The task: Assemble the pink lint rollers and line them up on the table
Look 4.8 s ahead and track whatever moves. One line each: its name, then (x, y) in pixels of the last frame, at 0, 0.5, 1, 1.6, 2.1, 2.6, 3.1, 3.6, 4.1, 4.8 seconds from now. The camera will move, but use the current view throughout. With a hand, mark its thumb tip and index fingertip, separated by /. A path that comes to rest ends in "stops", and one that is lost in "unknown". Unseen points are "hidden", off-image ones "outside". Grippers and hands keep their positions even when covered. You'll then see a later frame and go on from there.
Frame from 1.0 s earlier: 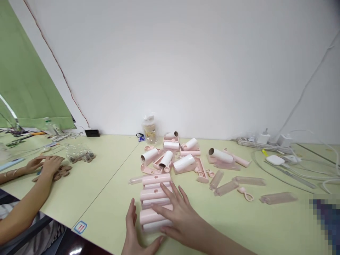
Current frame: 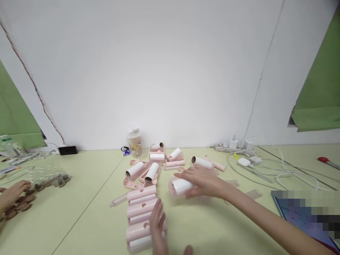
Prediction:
white adhesive roll: (182, 186) (226, 194) (222, 193) (232, 203) (232, 203) (232, 203) (232, 204) (231, 202) (222, 189) (220, 194)
translucent roller cover: (186, 196) (217, 231) (218, 234) (206, 231) (204, 215) (212, 237) (219, 240) (233, 233) stops
round pink end cap: hidden (226, 232) (227, 234) (208, 223) (218, 213) (226, 204) (235, 195) (232, 193) hidden hidden
round pink end cap: hidden (212, 235) (213, 236) (198, 230) hidden hidden hidden hidden (241, 200) (221, 190)
left hand: (181, 242)/(155, 205) (213, 253)/(203, 225) (212, 252)/(203, 226) (199, 246)/(193, 222) (201, 238)/(222, 237) outside/(194, 221) outside/(200, 228) (246, 231)/(224, 190) (222, 185)/(211, 167) (229, 197)/(220, 177)
right hand: (185, 196)/(174, 177) (222, 202)/(218, 188) (223, 193)/(221, 184) (248, 222)/(245, 207) (204, 205)/(197, 211) unknown

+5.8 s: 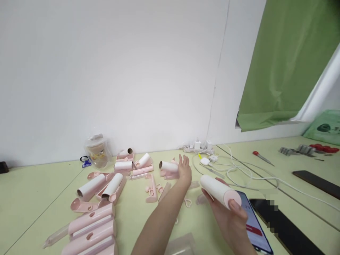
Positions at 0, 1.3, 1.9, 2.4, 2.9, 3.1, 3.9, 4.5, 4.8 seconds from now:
white adhesive roll: (219, 191) (233, 202) (190, 196) (171, 233) (171, 237) (171, 236) (152, 223) (151, 220) (152, 202)
round pink end cap: (232, 199) (241, 202) (197, 205) outside outside outside (161, 245) (163, 238) (163, 213)
pink roller frame: (177, 163) (181, 165) (152, 223) (159, 252) (157, 254) outside (141, 237) (144, 236) (148, 215)
left hand: (194, 170)/(193, 163) (178, 156)/(180, 152) (147, 190)/(155, 194) (150, 203)/(164, 202) unknown
right hand: (231, 193)/(220, 180) (232, 195)/(230, 193) (191, 208)/(186, 182) outside/(163, 205) outside/(163, 207) outside/(163, 208) (161, 250)/(163, 210) (165, 222)/(159, 238) (163, 202)/(165, 221)

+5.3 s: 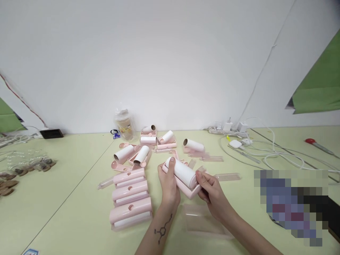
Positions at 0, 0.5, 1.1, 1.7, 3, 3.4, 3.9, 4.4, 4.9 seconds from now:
assembled pink lint roller: (131, 213) (131, 213) (131, 213) (131, 213) (131, 213) (131, 213) (141, 219) (167, 196) (162, 173)
assembled pink lint roller: (131, 193) (131, 193) (131, 193) (131, 193) (131, 193) (131, 193) (138, 199) (159, 178) (157, 161)
assembled pink lint roller: (130, 177) (130, 177) (130, 177) (130, 177) (130, 177) (130, 177) (130, 183) (156, 165) (154, 151)
white adhesive roll: (182, 173) (185, 172) (222, 187) (197, 223) hidden hidden hidden (167, 225) (162, 192)
translucent roller cover: (203, 220) (203, 220) (206, 220) (195, 230) (199, 226) (189, 227) (177, 228) (166, 229) (162, 196)
round pink end cap: (194, 181) (201, 183) hidden hidden hidden hidden hidden hidden hidden
pink roller frame: (180, 184) (181, 181) (240, 187) (192, 218) (202, 237) (134, 240) (150, 235) (166, 213) (163, 183)
left hand: (172, 156)/(170, 163) (174, 162)/(164, 158) (208, 244)/(188, 192) (205, 241)/(193, 202) (191, 248)/(188, 220) unknown
right hand: (196, 171)/(201, 189) (192, 180)/(187, 176) (230, 175)/(230, 162) (198, 228)/(176, 212) (211, 249)/(191, 202) (145, 231)/(139, 203) (136, 184)/(133, 178) (158, 165)/(158, 162) (154, 151)/(154, 145)

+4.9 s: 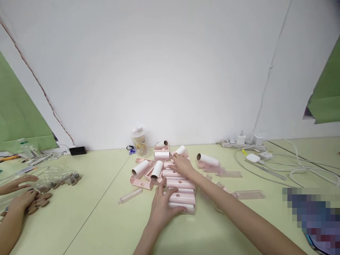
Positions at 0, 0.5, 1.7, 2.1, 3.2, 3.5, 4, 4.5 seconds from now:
assembled pink lint roller: (181, 186) (178, 173) stops
assembled pink lint roller: (174, 174) (173, 164) stops
assembled pink lint roller: (171, 165) (176, 157) stops
white adhesive roll: (182, 208) (180, 205) (181, 190) (175, 185) stops
translucent roller cover: (182, 211) (180, 209) (182, 193) (176, 187) stops
pink roller frame: (182, 198) (179, 196) (180, 182) (175, 178) stops
white adhesive roll: (157, 170) (156, 171) (204, 217) (202, 217) (202, 217) (203, 218) (204, 202) (215, 188)
translucent roller cover: hidden hidden (207, 233) (206, 219) stops
pink roller frame: hidden hidden (154, 170) (156, 166) (189, 186) (185, 184) (169, 214) (176, 202)
left hand: (183, 209)/(179, 191) (161, 192)/(156, 185) (181, 189)/(178, 172) (156, 168)/(153, 165) (187, 188)/(187, 193) (184, 186)/(185, 189) (168, 222)/(167, 216) (182, 222)/(176, 204)
right hand: (169, 165)/(169, 159) (151, 168)/(151, 163) outside/(191, 207) (226, 246)/(214, 225) (215, 209)/(210, 203) (209, 249)/(189, 204) (210, 193)/(199, 194) (229, 178)/(216, 178)

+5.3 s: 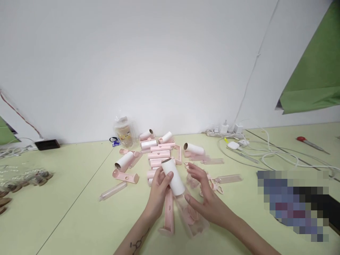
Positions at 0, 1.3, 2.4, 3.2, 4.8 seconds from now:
white adhesive roll: (173, 177) (181, 200) (180, 202) (171, 185) (168, 177)
round pink end cap: (193, 212) (190, 180) (188, 183) (167, 165) (151, 173)
round pink end cap: (189, 217) (189, 217) (189, 217) (189, 217) (231, 193)
left hand: (173, 171)/(172, 167) (185, 191)/(184, 190) (186, 193)/(186, 190) (167, 173)/(164, 163) (163, 172)/(155, 163)
right hand: (187, 195)/(183, 172) (189, 200)/(185, 174) (189, 204)/(184, 175) (194, 209)/(188, 208) (225, 201)/(224, 198)

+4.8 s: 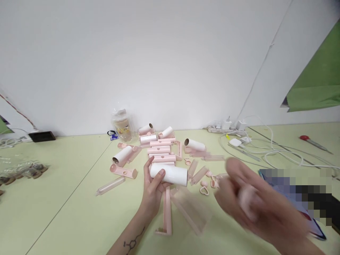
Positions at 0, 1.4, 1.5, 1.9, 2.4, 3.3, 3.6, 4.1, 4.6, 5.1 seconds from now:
white adhesive roll: (169, 174) (186, 176) (188, 177) (199, 175) (199, 175) (185, 188) (182, 190) (180, 196) (178, 203) (181, 209)
round pink end cap: (151, 171) (198, 166) (197, 164) hidden hidden hidden hidden hidden hidden hidden
round pink end cap: (248, 200) (174, 188) (180, 192) (198, 190) (198, 189) (182, 209) (179, 212) (177, 221) hidden hidden
pink roller frame: (167, 212) (167, 212) (167, 212) (168, 211) (169, 218) (167, 196) (165, 197) (166, 198) (164, 200) (171, 198)
left hand: (164, 169)/(155, 160) (177, 191)/(176, 174) (182, 198)/(181, 178) (168, 190)/(179, 186) (161, 190)/(167, 192) (167, 169)/(168, 173) (166, 168)/(177, 172) (167, 167)/(174, 172) (181, 185)/(172, 171) (190, 213)/(180, 182)
right hand: (233, 205)/(232, 200) (188, 196)/(197, 164) (187, 199)/(200, 162) (202, 189)/(208, 157) (203, 190)/(205, 157) (185, 214)/(193, 164) (183, 216)/(189, 167) (185, 225)/(184, 170) (186, 224)/(182, 181) (186, 188)/(179, 183)

